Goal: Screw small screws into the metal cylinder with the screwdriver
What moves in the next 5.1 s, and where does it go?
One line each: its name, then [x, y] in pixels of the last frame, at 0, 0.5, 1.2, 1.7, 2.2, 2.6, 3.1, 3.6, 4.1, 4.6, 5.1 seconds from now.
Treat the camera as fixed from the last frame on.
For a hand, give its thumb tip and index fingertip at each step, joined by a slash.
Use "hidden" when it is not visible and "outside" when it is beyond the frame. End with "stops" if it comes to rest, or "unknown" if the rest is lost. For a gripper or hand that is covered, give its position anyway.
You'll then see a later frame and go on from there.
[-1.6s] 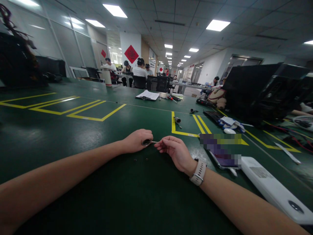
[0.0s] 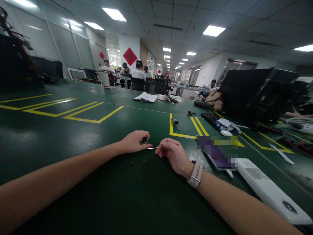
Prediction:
metal cylinder: [144, 140] [144, 140] [144, 140] [144, 140] [143, 140] [139, 131] [133, 146] [132, 150] [130, 154] [129, 152] [131, 148]
purple-handled screwdriver: [160, 148] [163, 144] [162, 149] [161, 151] [166, 152] [167, 149] [161, 152] [151, 175] [145, 185] [163, 152] [161, 155]
left hand: [152, 146]/[147, 143] [151, 143]/[148, 143] [149, 142]/[149, 140] [149, 141]/[144, 141] [146, 143]/[144, 143] [140, 129]/[144, 129] [136, 146]/[139, 139] [134, 153]/[137, 143] [135, 153]/[134, 148] [134, 150]/[135, 146] [131, 152]/[136, 143]
right hand: [162, 144]/[160, 147] [166, 140]/[165, 143] [161, 139]/[162, 147] [158, 141]/[160, 152] [155, 144]/[162, 155] [162, 138]/[163, 149] [158, 146]/[154, 157] [144, 176]/[138, 180] [138, 186]/[135, 191] [159, 151]/[151, 153] [156, 146]/[156, 156]

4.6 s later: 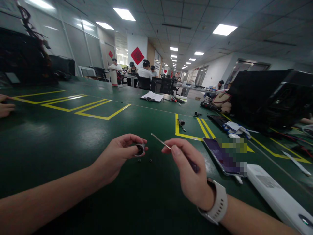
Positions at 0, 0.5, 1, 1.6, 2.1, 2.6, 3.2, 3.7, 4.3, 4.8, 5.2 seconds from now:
metal cylinder: [139, 149] [141, 146] [144, 147] [145, 149] [145, 155] [143, 156] [137, 140] [137, 141] [140, 143] [145, 151] [145, 156]
purple-handled screwdriver: [175, 152] [170, 154] [170, 160] [167, 174] [164, 179] [165, 179] [157, 161] [158, 163] [161, 167] [165, 173] [162, 178]
left hand: [144, 148]/[145, 144] [142, 149]/[146, 141] [144, 149]/[148, 141] [147, 152]/[149, 143] [148, 155]/[151, 149] [148, 153]/[150, 149] [140, 141]/[140, 134] [140, 143]/[141, 134] [143, 146]/[143, 138] [147, 152]/[147, 145] [148, 155]/[148, 149]
right hand: [171, 150]/[163, 152] [165, 145]/[165, 155] [160, 153]/[165, 166] [160, 169]/[158, 175] [152, 172]/[152, 176] [156, 173]/[152, 177] [148, 156]/[146, 163] [147, 158]/[146, 167] [151, 161]/[152, 176] [156, 166]/[154, 171] [152, 169]/[151, 174]

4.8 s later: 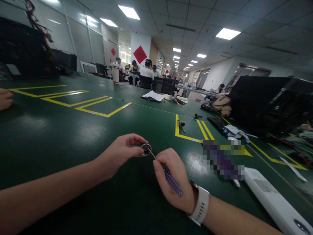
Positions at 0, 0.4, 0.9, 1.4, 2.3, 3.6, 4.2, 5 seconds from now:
metal cylinder: [146, 149] [146, 154] [145, 155] [145, 154] [146, 146] [153, 136] [152, 136] [153, 139]
purple-handled screwdriver: [165, 172] [163, 176] [162, 178] [163, 176] [170, 163] [171, 152] [170, 148] [170, 147]
left hand: [148, 150]/[148, 143] [149, 153]/[149, 147] [148, 154]/[149, 151] [149, 154]/[150, 149] [148, 153]/[151, 141] [161, 141]/[157, 139] [159, 140]/[154, 139] [156, 139]/[154, 141]
right hand: [157, 165]/[155, 169] [153, 168]/[151, 172] [151, 169]/[150, 172] [153, 170]/[152, 175] [161, 157]/[160, 160] [165, 150]/[162, 149] [165, 146]/[163, 146] [168, 143]/[164, 145]

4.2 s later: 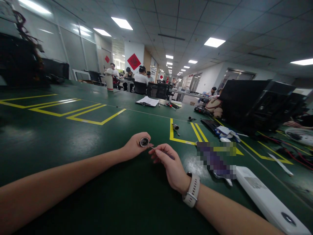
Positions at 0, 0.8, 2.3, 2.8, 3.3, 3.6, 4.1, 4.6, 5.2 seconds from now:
metal cylinder: [144, 142] [147, 145] [145, 144] [147, 149] stops
right hand: [157, 151]/[155, 152] [159, 148]/[155, 151] [156, 152]/[153, 154] [156, 153]/[153, 158] [163, 149]/[160, 152] [159, 151]/[156, 156] [163, 150]/[160, 153] stops

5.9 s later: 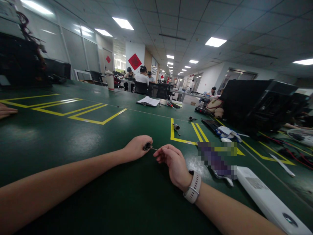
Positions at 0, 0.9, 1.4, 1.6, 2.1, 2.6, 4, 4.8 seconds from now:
purple-handled screwdriver: [163, 151] [163, 152] [164, 152] [166, 151] [169, 153] [169, 155] [167, 155] [160, 154]
right hand: [163, 149]/[160, 152] [164, 149]/[162, 152] [167, 149]/[164, 153] [168, 149]/[166, 152] [168, 148]/[166, 155] [166, 148]/[164, 157] [164, 148]/[162, 157] [156, 152]/[153, 156]

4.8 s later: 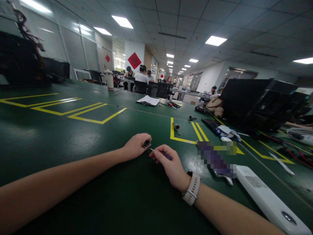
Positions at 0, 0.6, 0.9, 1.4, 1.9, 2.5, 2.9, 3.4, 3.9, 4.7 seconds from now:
right hand: [156, 151]/[153, 155] [161, 147]/[158, 152] [163, 146]/[161, 150] [162, 146]/[160, 151] [162, 147]/[159, 151] [164, 146]/[162, 149] [162, 146]/[160, 151] [165, 146]/[163, 150] [165, 148]/[163, 154] [162, 147]/[161, 153]

